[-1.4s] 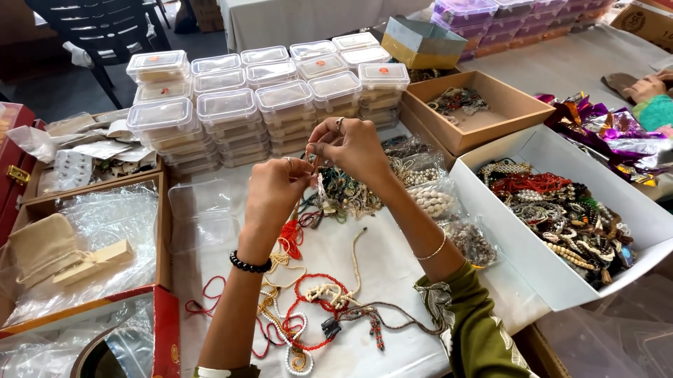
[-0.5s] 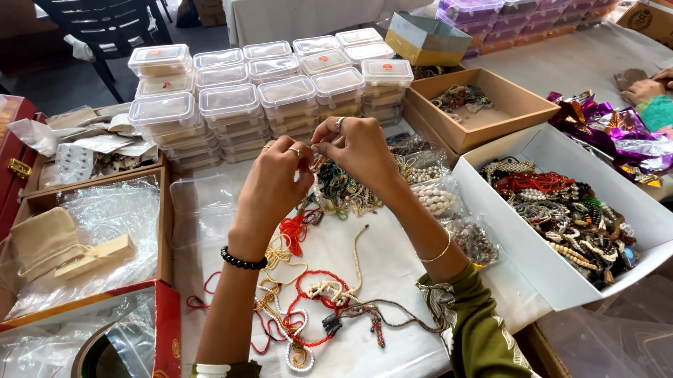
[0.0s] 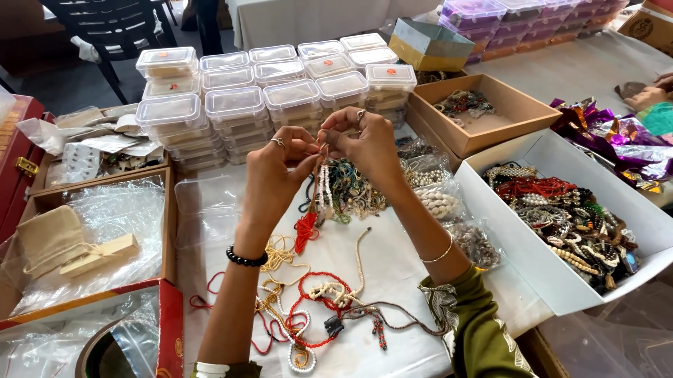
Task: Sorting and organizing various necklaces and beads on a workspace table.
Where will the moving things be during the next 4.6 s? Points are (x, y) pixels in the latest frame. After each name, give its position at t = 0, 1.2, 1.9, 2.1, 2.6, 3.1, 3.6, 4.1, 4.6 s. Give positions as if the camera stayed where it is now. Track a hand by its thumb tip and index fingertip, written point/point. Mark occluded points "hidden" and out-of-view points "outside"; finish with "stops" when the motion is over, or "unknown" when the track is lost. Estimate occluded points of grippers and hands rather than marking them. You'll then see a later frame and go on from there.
bead necklace with red tassels: (310, 205) (309, 197) (321, 202) (346, 174) (605, 204) (510, 200) stops
pale pink bead necklace with tag: (325, 189) (336, 238) (336, 238) (336, 238) (323, 246) (330, 210) (290, 208) (247, 207) hidden
coiled cream bead strand: (278, 255) (278, 255) (278, 255) (278, 255) (278, 255) (278, 255) (278, 255) (278, 255) (299, 197)
left hand: (319, 156)/(310, 137) (311, 149)/(302, 133) (319, 240)/(320, 218) (305, 237)/(305, 211) (307, 247)/(321, 238) (324, 200)/(324, 196) (285, 186)/(281, 191) (249, 242)/(245, 238) (276, 203)/(264, 184)
right hand: (323, 131)/(322, 128) (326, 130)/(326, 123) (324, 167)/(319, 158) (404, 98)/(405, 94) (593, 107)/(595, 96) (431, 131)/(449, 109) (502, 105)/(566, 74) (529, 130)/(555, 119) (307, 195)/(305, 192)

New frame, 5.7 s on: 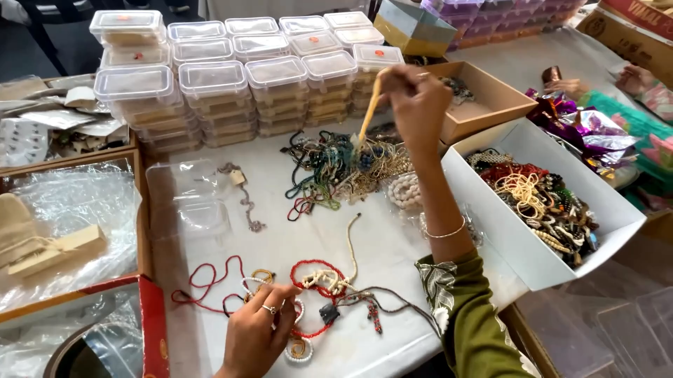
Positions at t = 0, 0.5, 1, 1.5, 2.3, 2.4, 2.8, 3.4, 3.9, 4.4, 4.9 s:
long cream multi-strand necklace: (370, 110) (357, 135) (438, 162) (373, 195) stops
light green bead necklace: (327, 200) (327, 200) (327, 200) (327, 200) (327, 200) (327, 200) (319, 170) (255, 250) stops
dark red bead necklace: (301, 208) (301, 208) (301, 208) (301, 208) (301, 208) (301, 208) (301, 208) (301, 203) (341, 151) (298, 312) (298, 312)
tangled bunch of necklaces: (339, 166) (339, 166) (339, 166) (339, 166) (339, 166) (339, 166) (339, 166) (339, 166) (339, 166) (339, 166) (354, 163)
left hand: (289, 301)/(293, 290) (289, 306)/(294, 292) (291, 306)/(296, 292) (292, 309)/(297, 294) (295, 310)/(301, 299) (297, 306)/(301, 298) (291, 297)/(292, 286) (280, 291)/(269, 261) (280, 291)/(264, 257) (285, 294)/(265, 254) (280, 294)/(284, 272)
right hand: (379, 77)/(379, 75) (407, 87)/(395, 90) (466, 87)/(482, 102) (350, 142)/(349, 130) (326, 177)/(323, 170) (328, 193)/(329, 181) (321, 150)/(322, 143) (307, 181)/(305, 179) (350, 137)/(352, 128) (296, 205)/(293, 202) (332, 108)/(331, 108)

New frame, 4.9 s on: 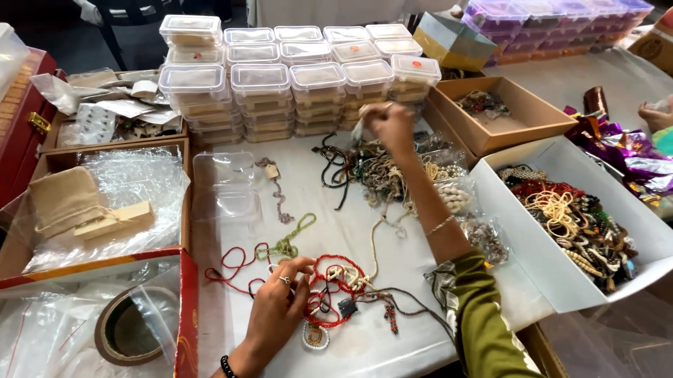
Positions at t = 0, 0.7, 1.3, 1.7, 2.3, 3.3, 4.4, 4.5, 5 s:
tangled bunch of necklaces: (384, 168) (385, 177) (386, 158) (368, 159) (378, 135) (367, 153) (367, 153) (367, 153) (353, 157)
white bead necklace: (360, 128) (421, 139) hidden hidden hidden hidden (393, 140) (378, 190) (297, 251)
left hand: (306, 280)/(311, 261) (307, 279)/(312, 263) (304, 281)/(310, 269) (303, 281)/(312, 267) (304, 283)/(313, 273) (310, 279)/(317, 272) (317, 279)/(308, 245) (321, 281)/(299, 237) (296, 263)/(297, 250)
right hand: (367, 114)/(366, 114) (432, 96)/(430, 89) (388, 148)/(382, 131) (400, 136)/(400, 120) (398, 112)/(397, 104) (422, 139)/(405, 136) (432, 119)/(427, 113) (411, 142)/(407, 132) (351, 163)/(344, 141)

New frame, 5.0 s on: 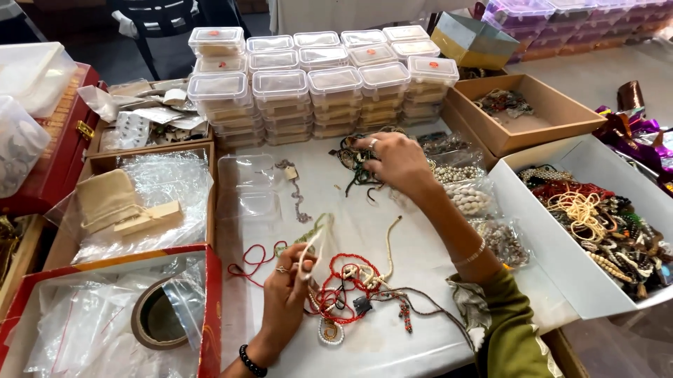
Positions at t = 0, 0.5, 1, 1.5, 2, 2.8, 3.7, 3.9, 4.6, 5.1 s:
long cream multi-strand necklace: hidden (406, 113) (380, 160) (364, 171) stops
tangled bunch of necklaces: (366, 160) (400, 131) (386, 160) (382, 167) stops
white bead necklace: (311, 252) (310, 259) (309, 255) (306, 259) (310, 258) (294, 269) (311, 256) stops
thin cream cord necklace: hidden hidden hidden hidden hidden hidden hidden (417, 149) (400, 139) (437, 107)
light blue bead strand: hidden (387, 127) (356, 172) stops
left hand: (310, 263)/(312, 251) (307, 264)/(309, 246) (306, 261)/(306, 246) (300, 260)/(305, 245) (298, 263)/(305, 247) (278, 284)/(280, 273) (309, 269)/(312, 262) (310, 270)/(313, 262) (312, 274)/(315, 265) (306, 264)/(304, 254)
right hand: (365, 166)/(358, 144) (427, 102)/(424, 91) (425, 96)/(424, 89) (393, 168)/(380, 155) (415, 115)/(420, 110) (395, 127)/(388, 127) (379, 181)/(376, 167) (431, 127)/(432, 124) (402, 137)/(409, 131) (497, 79)/(492, 72)

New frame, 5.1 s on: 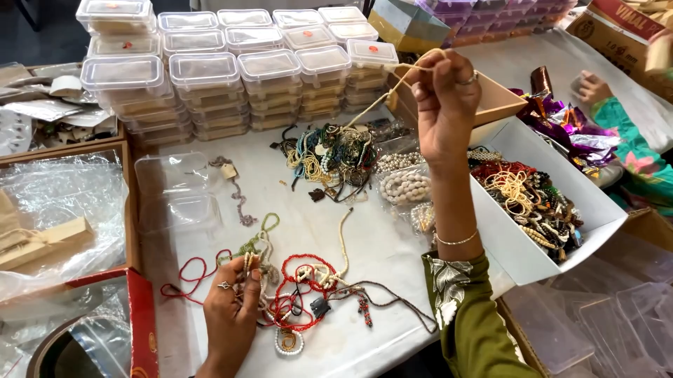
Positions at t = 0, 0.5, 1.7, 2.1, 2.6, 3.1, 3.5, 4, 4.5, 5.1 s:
long cream multi-strand necklace: (310, 164) (310, 164) (310, 164) (310, 164) (310, 164) (310, 164) (310, 164) (313, 161) (309, 157) (359, 120)
tangled bunch of necklaces: (333, 158) (333, 158) (333, 158) (333, 158) (333, 158) (333, 158) (333, 158) (343, 147) (333, 154) (328, 152)
thin cream cord necklace: (387, 94) (324, 266) stops
dark green bead necklace: hidden hidden (330, 199) (252, 235) (247, 242) (244, 248) (252, 241) (252, 244) (256, 238) (245, 242)
light blue bead strand: (300, 161) (300, 161) (300, 161) hidden hidden hidden hidden hidden hidden (359, 107)
left hand: (255, 272)/(252, 260) (256, 273)/(250, 261) (247, 268)/(248, 262) (272, 281)/(270, 244) (248, 273)/(267, 249) (225, 274)/(239, 263) (222, 269)/(244, 260) (232, 273)/(260, 258) (229, 274)/(260, 242) (229, 276)/(256, 241)
right hand: (444, 65)/(439, 58) (341, 158)/(341, 150) (342, 151)/(335, 146) (275, 234)/(253, 219) (266, 296)/(285, 270) (311, 225)/(312, 218) (339, 123)/(338, 103) (365, 104)/(366, 100) (314, 154)/(313, 149) (382, 70)/(382, 68)

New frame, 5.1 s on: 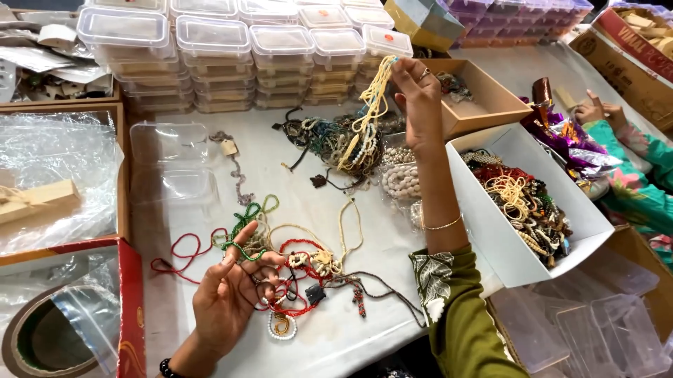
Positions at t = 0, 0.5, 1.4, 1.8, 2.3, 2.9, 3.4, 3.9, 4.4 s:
long cream multi-strand necklace: (369, 113) (352, 148) (335, 188) (294, 217) (264, 241) (241, 246) (247, 242) (216, 245) (216, 245)
light blue bead strand: (373, 100) hidden hidden (330, 167) (281, 207) (241, 201) (278, 175) (257, 236) (390, 106)
left hand: (227, 259)/(255, 226) (232, 258)/(261, 228) (256, 264)/(239, 260) (271, 281)/(272, 252) (239, 255)/(254, 254) (224, 268)/(249, 258) (206, 266)/(230, 254) (266, 266)/(249, 224) (262, 266)/(247, 231)
right hand: (398, 65)/(398, 63) (352, 123)/(352, 116) (341, 191)/(337, 189) (292, 285)/(277, 312) (304, 194)/(276, 190) (264, 225)/(243, 198) (270, 150)/(268, 128) (277, 246)/(263, 240) (438, 60)/(427, 55)

